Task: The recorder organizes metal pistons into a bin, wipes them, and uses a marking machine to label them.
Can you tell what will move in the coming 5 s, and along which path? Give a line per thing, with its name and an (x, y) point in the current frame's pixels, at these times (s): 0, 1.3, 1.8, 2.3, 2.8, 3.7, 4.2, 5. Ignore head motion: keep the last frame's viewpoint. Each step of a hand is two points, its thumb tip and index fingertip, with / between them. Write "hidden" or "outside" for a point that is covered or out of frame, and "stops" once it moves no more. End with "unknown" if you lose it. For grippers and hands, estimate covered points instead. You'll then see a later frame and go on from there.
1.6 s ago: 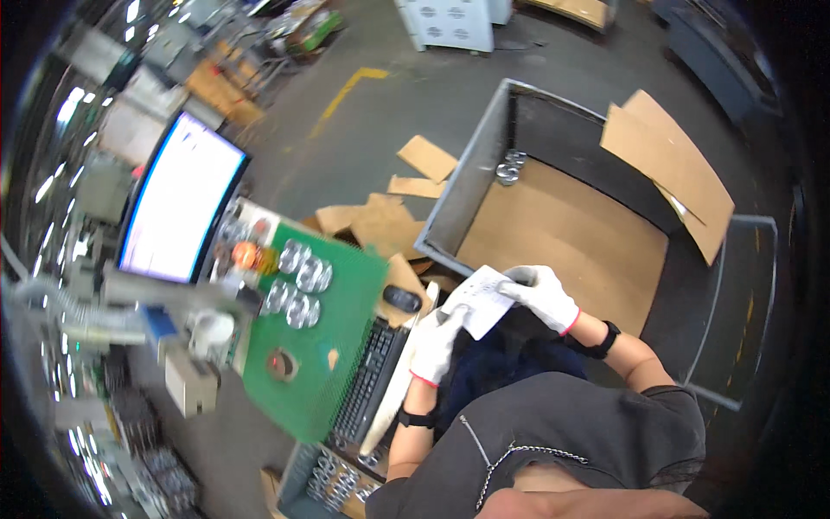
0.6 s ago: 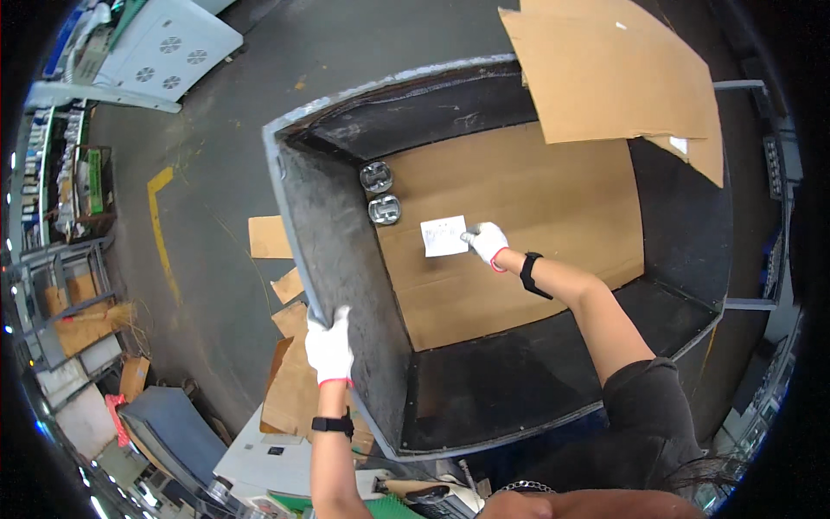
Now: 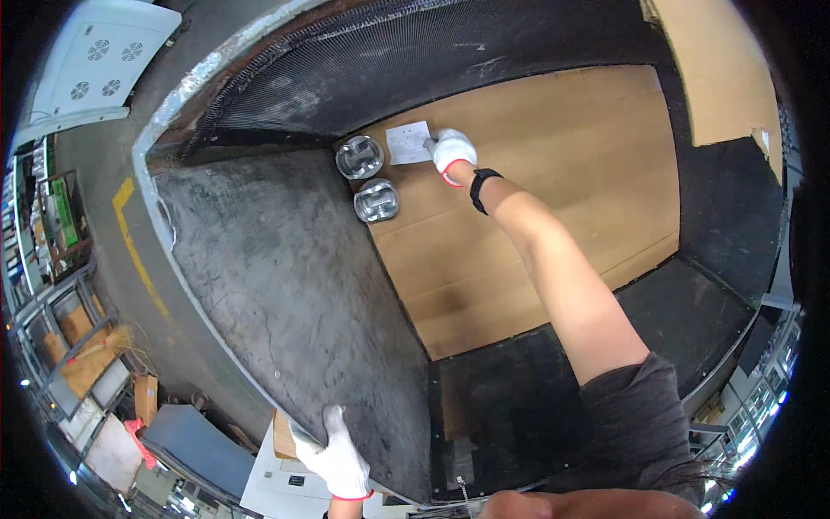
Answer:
white paper slip: (409, 143) (389, 138) (369, 147) (369, 147) (369, 147) hidden hidden hidden
silver metal piston: (359, 157) (412, 140) (415, 142) (367, 158) stops
left hand: (330, 410)/(292, 400) (331, 419)/(294, 406) (333, 421)/(298, 409) (335, 418)/(298, 404) (343, 392)/(314, 386) (554, 508)/(538, 500) (596, 491)/(595, 484) (550, 517)/(546, 512)
right hand: (423, 142)/(432, 140) (430, 136)/(433, 141) (433, 141)/(439, 143) (385, 151)/(391, 151) (446, 215)/(452, 204) (568, 421)/(559, 415) (517, 495)/(506, 489) outside

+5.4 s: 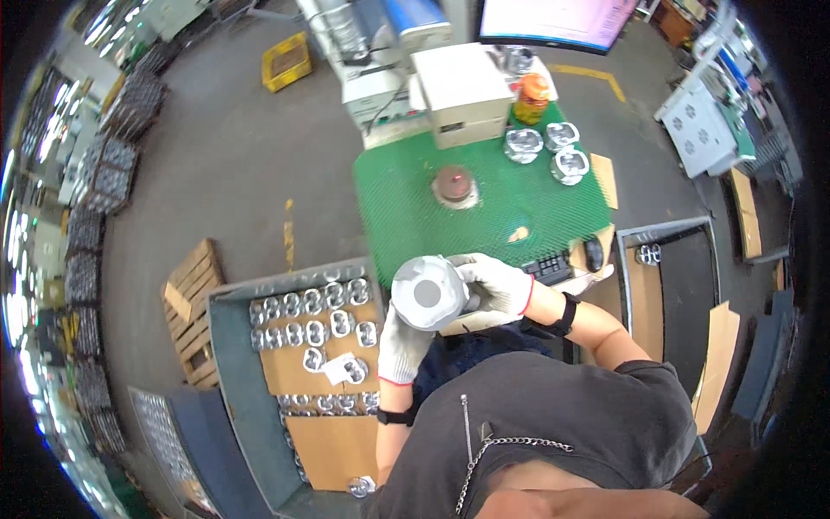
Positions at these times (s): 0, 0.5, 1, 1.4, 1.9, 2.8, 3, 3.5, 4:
silver metal piston: (429, 293) (400, 313) (454, 272) (449, 185) (445, 182) (445, 178) (449, 180) (457, 175) (507, 190)
left hand: (393, 301)/(412, 284) (378, 317)/(398, 297) (471, 303)/(464, 290) (437, 333)/(425, 323) (432, 346)/(422, 338) (406, 367)/(397, 359) (399, 370)/(388, 363) (411, 365)/(401, 359) (427, 300)/(407, 278)
right hand: (449, 279)/(429, 273) (416, 291)/(404, 288) (465, 254)/(442, 267) (454, 206)/(450, 171) (443, 193)/(445, 174) (435, 191)/(447, 176) (454, 205)/(460, 170) (453, 191)/(460, 167) (505, 209)/(496, 166)

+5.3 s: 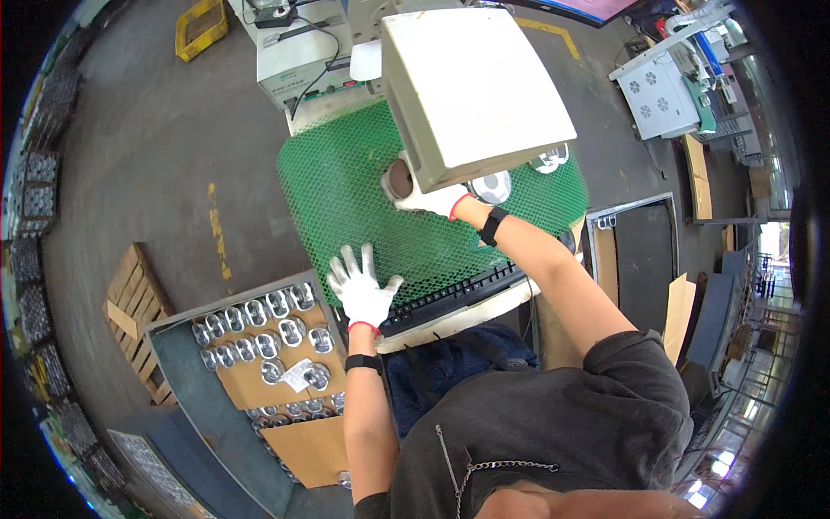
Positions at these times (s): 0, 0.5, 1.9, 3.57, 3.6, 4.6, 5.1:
silver metal piston: (490, 186) (481, 186) (410, 177) (399, 174) (399, 174) (434, 229) (456, 265)
right hand: (394, 212)/(400, 163) (475, 206)/(490, 155) (415, 210)/(403, 154) (387, 192)/(389, 155) (386, 190)/(390, 153) (397, 188)/(398, 167) (439, 296)/(456, 226)

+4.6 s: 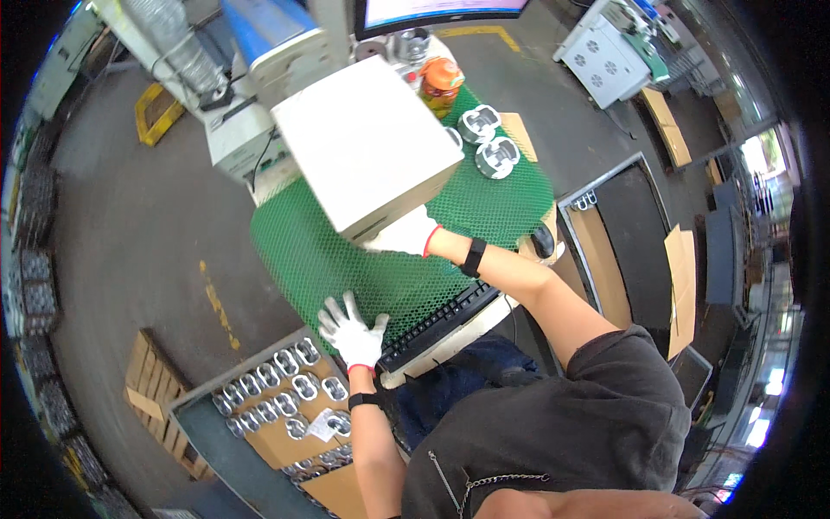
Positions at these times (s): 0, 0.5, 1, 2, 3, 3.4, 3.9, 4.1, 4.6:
silver metal piston: (400, 265) (426, 293) (415, 364) (427, 382) (418, 382) (415, 389) (408, 398) (411, 394) (426, 380)
black smartphone: hidden (395, 117) (395, 117) (395, 117) (466, 207) stops
round gray metal fixture: hidden (382, 138) (382, 138) (382, 138) (382, 138) (382, 138) (373, 135) (404, 161) (422, 264)
left hand: (383, 318)/(345, 293) (371, 313)/(344, 293) (373, 342)/(396, 325) (433, 366)/(412, 344) (435, 371)/(415, 353) (402, 378)/(407, 354) (395, 383)/(392, 365) (378, 391)/(389, 367) (387, 382)/(407, 350)
right hand: (361, 234)/(359, 213) (419, 326)/(418, 257) (435, 389)/(413, 348) (432, 205)/(425, 175) (485, 231)/(468, 192) (441, 197)/(424, 163) (382, 149)/(359, 125) (415, 182)/(378, 150) (428, 287)/(409, 240)

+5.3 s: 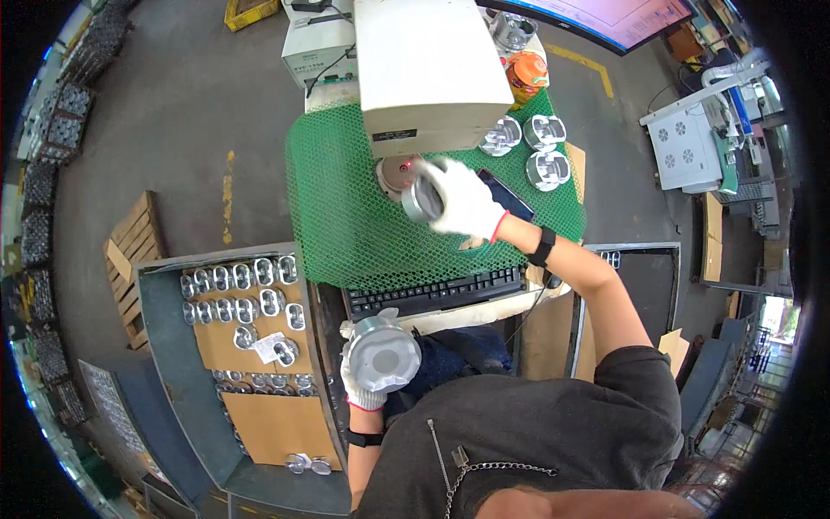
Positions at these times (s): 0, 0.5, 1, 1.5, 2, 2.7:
round gray metal fixture: (423, 197) (396, 172) stops
right hand: (436, 213)/(420, 169) (394, 177)/(395, 151) (401, 195)/(406, 154) (396, 191)/(404, 151) (397, 192)/(402, 144) (475, 243)/(477, 218)

